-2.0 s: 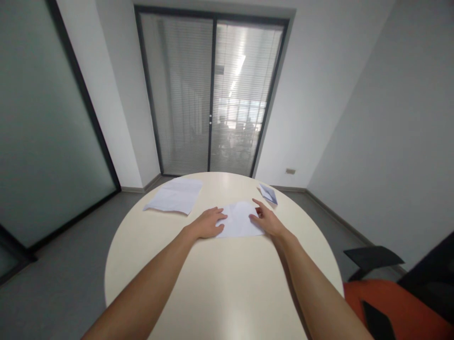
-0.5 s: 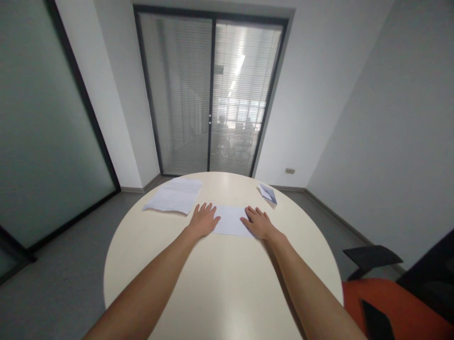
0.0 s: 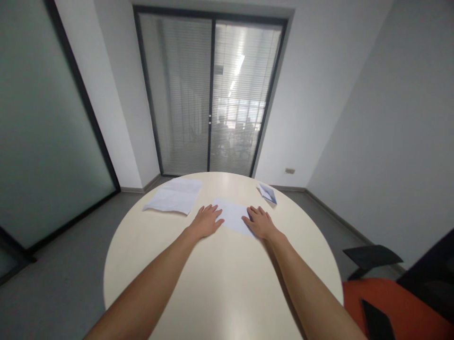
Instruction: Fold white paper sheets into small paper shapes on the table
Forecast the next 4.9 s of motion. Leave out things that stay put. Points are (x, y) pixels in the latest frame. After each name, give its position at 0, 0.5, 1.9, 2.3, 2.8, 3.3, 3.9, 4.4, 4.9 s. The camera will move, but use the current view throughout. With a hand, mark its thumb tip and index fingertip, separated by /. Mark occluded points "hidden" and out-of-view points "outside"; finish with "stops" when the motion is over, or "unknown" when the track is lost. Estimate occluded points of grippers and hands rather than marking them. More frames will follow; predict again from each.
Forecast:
white paper sheet: (232, 217) (232, 216) (230, 215) (230, 213) (230, 213) (230, 212) (228, 209) (229, 198) (229, 200)
left hand: (223, 220)/(223, 212) (228, 225)/(229, 219) (226, 222)/(226, 217) (225, 215)/(223, 218) (225, 219)/(227, 215) (225, 216)/(227, 214) (221, 210)/(221, 213) (214, 196)/(216, 202) (215, 194)/(216, 200)
right hand: (243, 217)/(246, 210) (244, 218)/(245, 212) (235, 231)/(233, 214) (236, 231)/(233, 212) (236, 229)/(234, 212) (236, 231)/(234, 210) (239, 218)/(237, 206) (246, 210)/(246, 203) (245, 208)/(248, 208)

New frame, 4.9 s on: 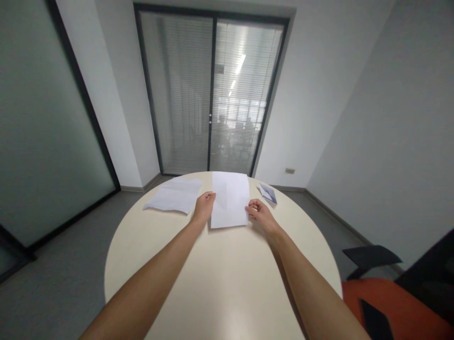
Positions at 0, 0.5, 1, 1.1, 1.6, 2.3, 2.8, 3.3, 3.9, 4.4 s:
white paper sheet: (230, 199) (235, 217) (229, 212) (229, 213) (230, 214) (229, 213) (229, 211) stops
left hand: (215, 193)/(216, 199) (223, 214)/(225, 209) (230, 226)/(231, 217) (230, 227)/(231, 218) (230, 227)/(230, 218) (231, 224)/(229, 218) (229, 219)/(228, 217) (227, 216)/(226, 218) (225, 215)/(224, 217) (225, 218)/(230, 213)
right hand: (245, 207)/(249, 207) (251, 209)/(250, 207) (233, 225)/(229, 213) (236, 223)/(233, 212) (240, 219)/(235, 216) (239, 218)/(238, 223) (237, 225)/(240, 228) (240, 215)/(244, 224) (241, 213)/(242, 219) (241, 215)/(245, 218)

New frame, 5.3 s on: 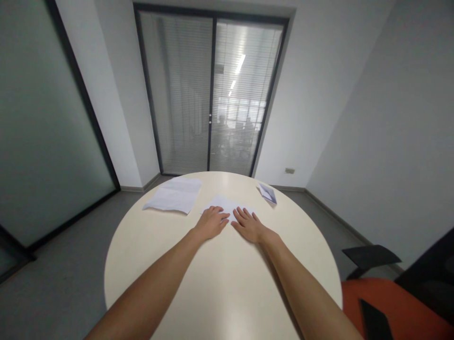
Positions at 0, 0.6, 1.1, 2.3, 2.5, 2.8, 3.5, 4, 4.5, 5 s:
white paper sheet: (228, 210) (230, 214) (229, 212) (228, 221) (229, 221) (228, 220) (228, 220) (229, 216) stops
left hand: (228, 220)/(230, 215) (232, 229)/(233, 222) (234, 227)/(234, 223) (223, 220)/(228, 216) (226, 225)/(228, 215) (225, 223)/(228, 216) (225, 222)/(227, 215) (227, 225)/(230, 220) (229, 232)/(232, 224) (230, 235)/(232, 224)
right hand: (232, 222)/(234, 211) (237, 221)/(237, 210) (237, 221)/(234, 213) (237, 221)/(232, 218) (237, 221)/(232, 219) (238, 221)/(233, 219) (237, 223)/(233, 221) (240, 221)/(235, 218) stops

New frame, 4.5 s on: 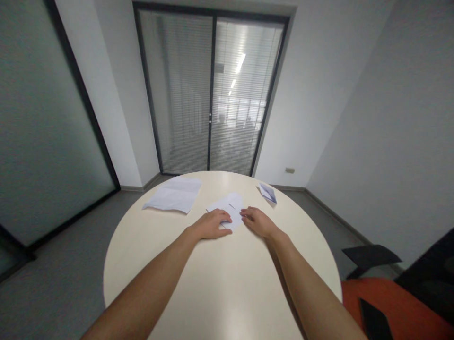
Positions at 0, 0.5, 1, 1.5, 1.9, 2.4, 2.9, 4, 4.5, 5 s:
white paper sheet: (229, 212) (229, 212) (228, 209) (228, 207) (230, 212) (230, 213) (230, 215) (231, 217) (231, 215) (229, 221)
left hand: (230, 232)/(232, 223) (231, 234)/(233, 224) (232, 224)/(232, 220) (229, 213)/(229, 216) (223, 212)/(224, 210) (223, 217)/(223, 207) (228, 221)/(228, 214) (225, 223)/(229, 218) (223, 218)/(229, 219) (230, 223)/(229, 216)
right hand: (243, 219)/(238, 215) (243, 219)/(239, 215) (240, 218)/(237, 218) (242, 218)/(239, 219) (240, 223)/(242, 225) (238, 227)/(234, 220) (236, 229)/(232, 217) (240, 221)/(237, 219) (238, 224)/(235, 223) (240, 224)/(230, 222)

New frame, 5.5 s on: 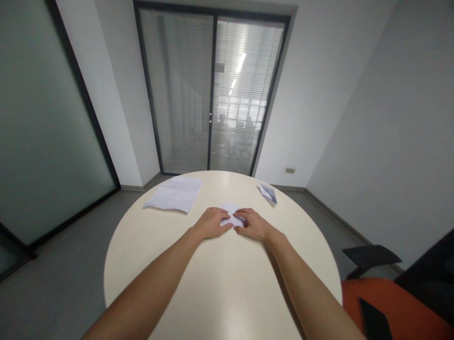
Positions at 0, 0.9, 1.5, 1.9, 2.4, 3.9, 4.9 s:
left hand: (232, 225)/(232, 219) (230, 217)/(229, 220) (226, 216)/(228, 217) (223, 217)/(229, 213) (223, 218)/(231, 219) (230, 224)/(232, 216) (226, 220)/(227, 214)
right hand: (236, 229)/(233, 216) (238, 219)/(235, 220) (241, 217)/(238, 217) (242, 217)/(237, 215) (243, 217)/(235, 212) (237, 220)/(233, 214) (238, 228)/(232, 219)

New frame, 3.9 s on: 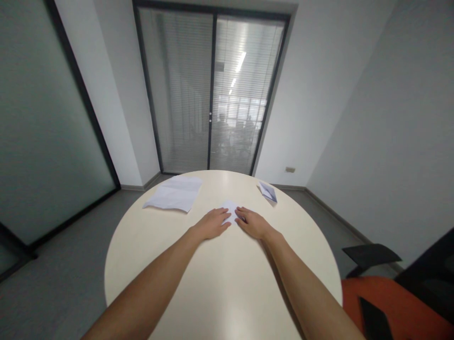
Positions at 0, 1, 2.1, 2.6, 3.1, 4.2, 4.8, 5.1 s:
white paper sheet: (232, 214) (229, 213) (230, 211) (230, 208) (230, 206) (232, 205) (232, 204) (233, 213)
left hand: (230, 223)/(232, 215) (226, 219)/(227, 214) (232, 228)/(233, 216) (229, 219)/(231, 221) (232, 221)/(235, 219) (215, 201)/(219, 199) (212, 199)/(211, 199) (216, 208)/(215, 209)
right hand: (237, 220)/(233, 213) (238, 228)/(232, 218) (239, 227)/(232, 215) (239, 225)/(232, 216) (237, 219)/(235, 219) (244, 215)/(239, 209) (250, 203)/(251, 196) (251, 210)/(252, 202)

